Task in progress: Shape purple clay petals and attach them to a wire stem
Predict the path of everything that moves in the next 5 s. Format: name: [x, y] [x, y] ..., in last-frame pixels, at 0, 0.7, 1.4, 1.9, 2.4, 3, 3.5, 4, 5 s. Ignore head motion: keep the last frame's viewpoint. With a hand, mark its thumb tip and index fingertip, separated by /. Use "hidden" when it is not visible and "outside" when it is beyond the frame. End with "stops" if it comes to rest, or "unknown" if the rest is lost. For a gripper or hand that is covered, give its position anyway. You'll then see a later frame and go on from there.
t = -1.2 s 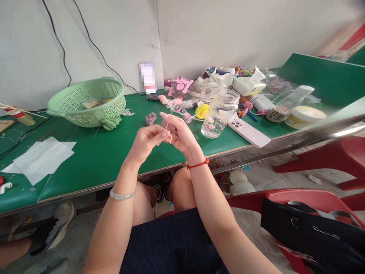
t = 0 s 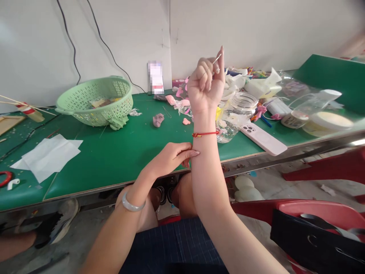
thin silver wire: [217, 59] [195, 85] [170, 115] [166, 128] [162, 123] [170, 137] [167, 138] [163, 131] [165, 137]
left hand: [201, 152]/[189, 162] [168, 108]/[171, 123] [171, 114]/[171, 115] [162, 124]/[165, 124] [159, 124]/[162, 125] [171, 126]/[167, 130] [168, 125]/[164, 130] [164, 122]/[161, 133] [165, 122]/[163, 130]
right hand: [223, 68]/[213, 82] [196, 70]/[197, 95] [171, 103]/[173, 119] [162, 109]/[169, 122] [169, 124]/[161, 118] [171, 125]/[167, 127] [168, 127]/[166, 129] [166, 127]/[165, 130] [167, 119]/[170, 132]

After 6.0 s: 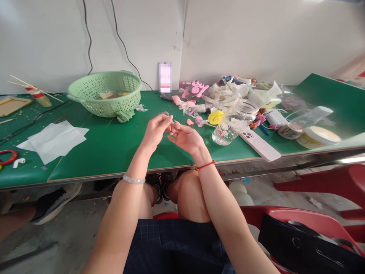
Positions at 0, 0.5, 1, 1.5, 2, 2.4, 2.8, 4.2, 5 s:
thin silver wire: [173, 123] [172, 122] [173, 126] [172, 129] [171, 134] [173, 132] [176, 132] [171, 117] [171, 116]
left hand: [178, 115]/[171, 125] [173, 110]/[170, 122] [174, 110]/[166, 124] [173, 111]/[164, 126] [174, 116]/[166, 131] [175, 117]/[161, 130] [178, 114]/[171, 129] [168, 116]/[166, 119] [168, 115]/[165, 117]
right hand: [173, 123]/[177, 127] [175, 117]/[176, 124] [177, 115]/[176, 122] [174, 116]/[175, 125] [173, 119]/[174, 127] [172, 118]/[178, 121] [177, 117]/[183, 120] [163, 130]/[175, 108] [166, 126]/[172, 130]

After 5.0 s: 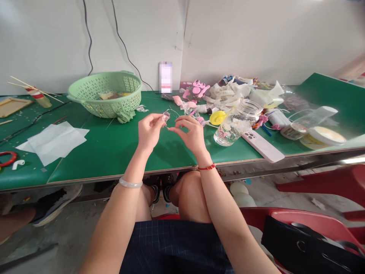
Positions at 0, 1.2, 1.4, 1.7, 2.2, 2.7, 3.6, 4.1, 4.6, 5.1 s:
thin silver wire: [173, 116] [170, 116] [168, 116] [172, 119] [170, 123] [174, 118] [174, 116] [171, 116] [173, 120] [175, 117]
left hand: [169, 115]/[167, 118] [168, 117]/[167, 117] [165, 116]/[164, 117] [169, 118]/[168, 117] [167, 118]/[168, 117] [173, 123]/[171, 123] [170, 118]/[166, 121] [168, 119]/[164, 122] [172, 119]/[165, 130] [175, 118]/[170, 127]
right hand: [168, 126]/[173, 131] [166, 128]/[170, 127] [170, 123]/[175, 113] [175, 120]/[177, 122] [173, 122]/[175, 124] [178, 119]/[178, 119] [176, 118]/[175, 128] [163, 130]/[171, 128] [170, 128]/[171, 130] [178, 119]/[177, 126]

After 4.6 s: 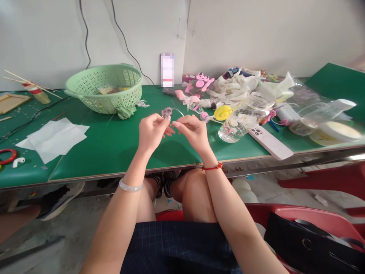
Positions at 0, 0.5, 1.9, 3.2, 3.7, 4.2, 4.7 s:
left hand: [175, 114]/[168, 126] [179, 113]/[172, 123] [174, 111]/[172, 118] [175, 111]/[173, 118] [176, 111]/[175, 118] [176, 110]/[177, 114] [172, 110]/[173, 114]
right hand: [173, 124]/[174, 126] [181, 114]/[180, 121] [177, 122]/[171, 123] [176, 124]/[171, 127] [176, 122]/[172, 127] [177, 117]/[175, 127] [179, 118]/[172, 120]

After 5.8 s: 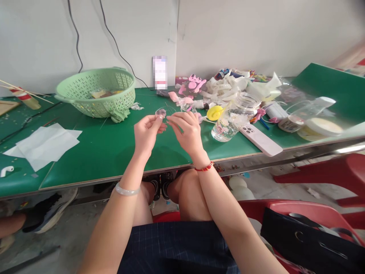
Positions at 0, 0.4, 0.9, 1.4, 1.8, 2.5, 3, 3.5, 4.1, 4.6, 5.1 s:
thin silver wire: [167, 114] [165, 118] [168, 115] [166, 129] [169, 123] [172, 122] [172, 125] [173, 132] [175, 133] [181, 130] [182, 130]
left hand: [167, 114]/[163, 118] [165, 114]/[156, 118] [166, 120]/[160, 119] [167, 113]/[161, 121] [166, 111]/[165, 121] [176, 119]/[172, 125] [175, 118]/[170, 126] [176, 123]/[170, 127] [180, 122]/[173, 129] [185, 118]/[178, 124] [186, 118]/[179, 125]
right hand: [170, 120]/[164, 118] [169, 119]/[166, 120] [166, 121]/[169, 126] [165, 124]/[169, 129] [168, 126]/[171, 126] [173, 123]/[172, 125] [174, 121]/[173, 125] [173, 122]/[172, 127] [175, 119]/[175, 126] [183, 116]/[179, 123] [186, 113]/[182, 122]

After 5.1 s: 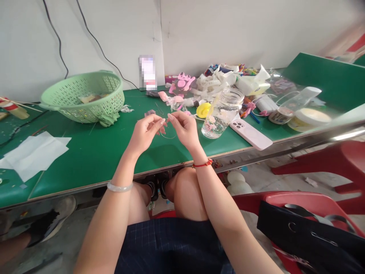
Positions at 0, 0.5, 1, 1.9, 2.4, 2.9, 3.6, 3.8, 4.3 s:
left hand: [169, 119]/[165, 126] [174, 123]/[168, 130] [172, 121]/[167, 128] [173, 126]/[165, 135] [174, 125]/[167, 134] [176, 124]/[169, 133] [174, 125]/[167, 132] [173, 126]/[171, 131] [170, 123]/[167, 129]
right hand: [168, 114]/[168, 122] [170, 116]/[170, 124] [171, 114]/[170, 125] [167, 117]/[168, 129] [168, 118]/[170, 129] [169, 116]/[170, 129] [169, 118]/[171, 127] [171, 117]/[172, 125] [171, 116]/[169, 124]

